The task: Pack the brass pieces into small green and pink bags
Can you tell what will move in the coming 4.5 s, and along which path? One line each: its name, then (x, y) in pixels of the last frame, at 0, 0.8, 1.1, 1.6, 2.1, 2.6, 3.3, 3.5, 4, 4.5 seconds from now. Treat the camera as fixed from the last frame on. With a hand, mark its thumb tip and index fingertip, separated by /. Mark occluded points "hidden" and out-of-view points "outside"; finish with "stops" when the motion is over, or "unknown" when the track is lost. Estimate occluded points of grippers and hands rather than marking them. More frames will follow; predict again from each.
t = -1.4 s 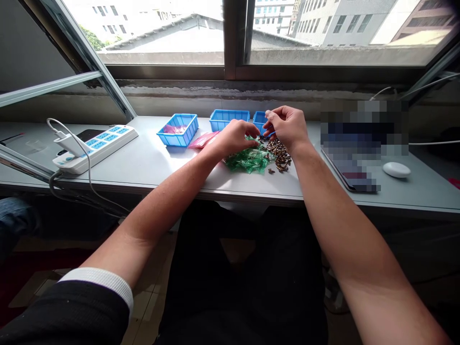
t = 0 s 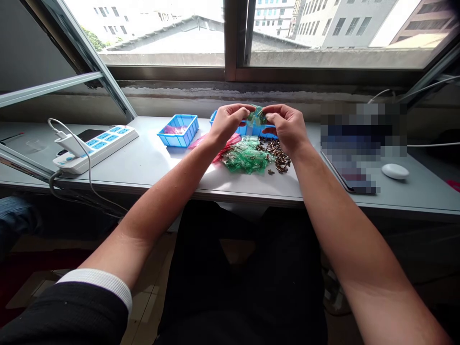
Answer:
small green plastic bag: (255, 118) (256, 109) (254, 114) (256, 114) (257, 111) (258, 116) (255, 113) (252, 113) (232, 110) hidden
left hand: (247, 113)/(256, 112) (247, 114)/(254, 116) (258, 113)/(257, 123) (250, 119)/(254, 109) (252, 119)/(257, 117) (253, 116)/(258, 110) (262, 118)/(259, 123) (250, 117)/(252, 116) (230, 117)/(230, 95) (234, 124)/(240, 120)
right hand: (262, 115)/(262, 114) (262, 117)/(259, 116) (258, 119)/(258, 119) (258, 120)/(261, 117) (261, 116)/(259, 118) (261, 121)/(262, 112) (259, 116)/(256, 120) (260, 116)/(258, 118) (261, 121)/(258, 120) (266, 127)/(264, 130)

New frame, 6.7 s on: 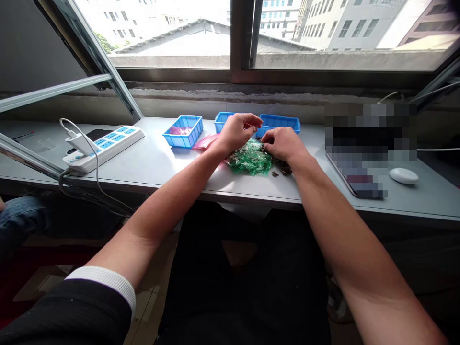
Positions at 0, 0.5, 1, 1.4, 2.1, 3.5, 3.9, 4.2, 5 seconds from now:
left hand: (253, 128)/(264, 125) (255, 129)/(265, 126) (260, 129)/(265, 125) (258, 126)/(263, 122) (265, 123)/(264, 131) (272, 121)/(264, 133) (259, 129)/(264, 125) (255, 129)/(264, 115) (259, 130)/(263, 117)
right hand: (269, 145)/(260, 144) (270, 144)/(263, 144) (259, 128)/(261, 126) (258, 129)/(260, 127) (265, 125)/(260, 121) (260, 129)/(263, 126) (261, 127)/(263, 126) (257, 130)/(260, 124) (257, 125)/(264, 124)

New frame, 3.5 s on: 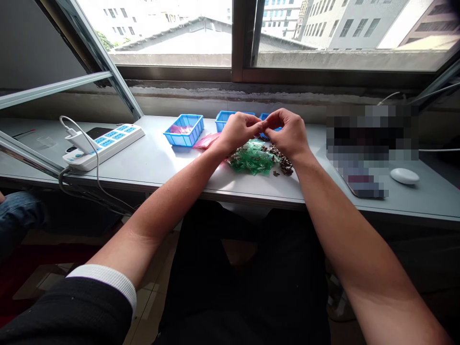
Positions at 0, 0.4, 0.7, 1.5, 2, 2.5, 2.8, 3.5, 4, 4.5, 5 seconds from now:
small green plastic bag: hidden hidden hidden hidden hidden hidden (254, 122) (266, 120) (265, 117) (268, 118) (262, 115)
small brass piece: hidden (261, 125) (264, 127) (263, 123) (265, 125) (279, 120) (272, 120) hidden hidden hidden hidden
left hand: (274, 121)/(265, 132) (260, 128)/(265, 125) (256, 128)/(265, 114) (260, 129)/(265, 117) (259, 128)/(264, 112) (251, 143)/(257, 139) (257, 126)/(261, 123) (258, 122)/(260, 117) (261, 125)/(260, 113) (259, 123)/(263, 119) (270, 122)/(263, 125)
right hand: (261, 129)/(264, 125) (262, 126)/(265, 125) (258, 130)/(262, 124) (259, 124)/(265, 123) (261, 127)/(265, 124) (276, 116)/(283, 122) (265, 123)/(271, 123) (266, 125)/(272, 118) (271, 117)/(269, 115) (271, 122)/(272, 117) (269, 121)/(268, 119)

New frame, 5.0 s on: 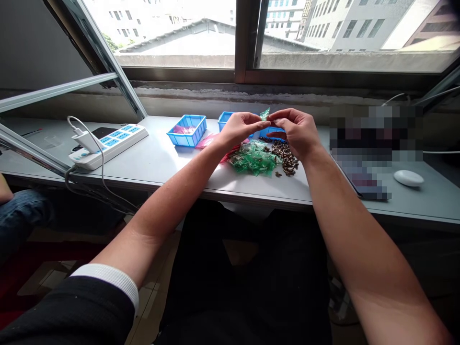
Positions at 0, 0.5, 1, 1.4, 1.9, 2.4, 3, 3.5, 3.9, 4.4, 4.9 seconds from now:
small green plastic bag: (265, 116) (266, 116) (268, 116) (267, 117) (262, 106) hidden hidden hidden hidden hidden hidden
left hand: (272, 123)/(265, 126) (266, 116)/(262, 117) (259, 122)/(264, 119) (273, 124)/(268, 129) (253, 111)/(259, 111) (238, 109)/(233, 104) (255, 126)/(260, 125) (258, 132)/(264, 133) (258, 132)/(264, 134) (263, 127)/(266, 134) (260, 128)/(265, 129)
right hand: (272, 121)/(271, 120) (267, 121)/(274, 115) (269, 122)/(272, 121) (270, 122)/(269, 120) (270, 123)/(270, 122) (271, 125)/(269, 124) (270, 145)/(259, 144) (269, 141)/(260, 141) (274, 144)/(264, 144) (264, 130)/(265, 123) (262, 128)/(259, 125)

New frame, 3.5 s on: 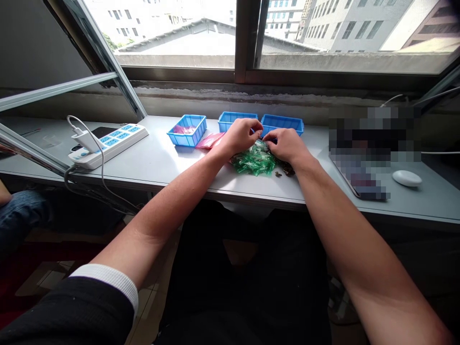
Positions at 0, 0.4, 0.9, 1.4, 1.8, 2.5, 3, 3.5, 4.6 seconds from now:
small brass piece: hidden hidden (266, 127) (263, 128) (264, 127) (265, 127) (266, 128) (266, 126) (276, 122)
left hand: (258, 132)/(264, 133) (258, 133)/(264, 134) (264, 127)/(266, 135) (260, 128)/(265, 129) (260, 129)/(266, 115) (263, 130)/(265, 129) (266, 125)/(266, 120) (262, 132)/(267, 128) (258, 146)/(262, 141)
right hand: (269, 142)/(260, 141) (274, 144)/(264, 144) (264, 131)/(265, 123) (262, 128)/(260, 125) (256, 130)/(262, 124) (258, 125)/(262, 126) (255, 125)/(262, 125) (258, 125)/(266, 126) (269, 118)/(279, 123)

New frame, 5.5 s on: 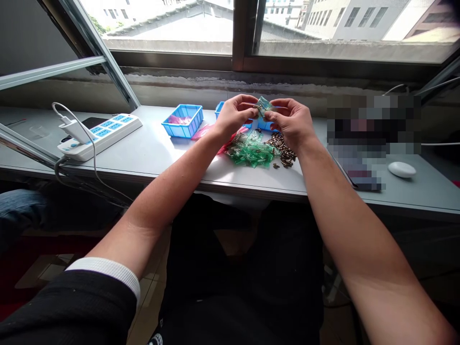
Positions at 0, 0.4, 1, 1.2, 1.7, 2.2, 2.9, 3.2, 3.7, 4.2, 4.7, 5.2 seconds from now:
left hand: (257, 115)/(259, 104) (258, 113)/(262, 110) (260, 112)/(259, 100) (257, 112)/(260, 107) (267, 113)/(261, 122) (261, 111)/(257, 104) (251, 108)/(258, 105) (248, 118)/(250, 107) (244, 127)/(244, 117) (245, 123)/(245, 116) (260, 124)/(267, 121) (263, 120)/(266, 117)
right hand: (259, 111)/(270, 108) (266, 110)/(270, 110) (263, 114)/(269, 112) (267, 112)/(271, 112) (265, 114)/(271, 117) (264, 116)/(268, 109) (266, 114)/(265, 114) (265, 113)/(265, 114) (264, 133)/(253, 129) (268, 138)/(258, 137) (259, 119)/(264, 114) (260, 113)/(265, 111)

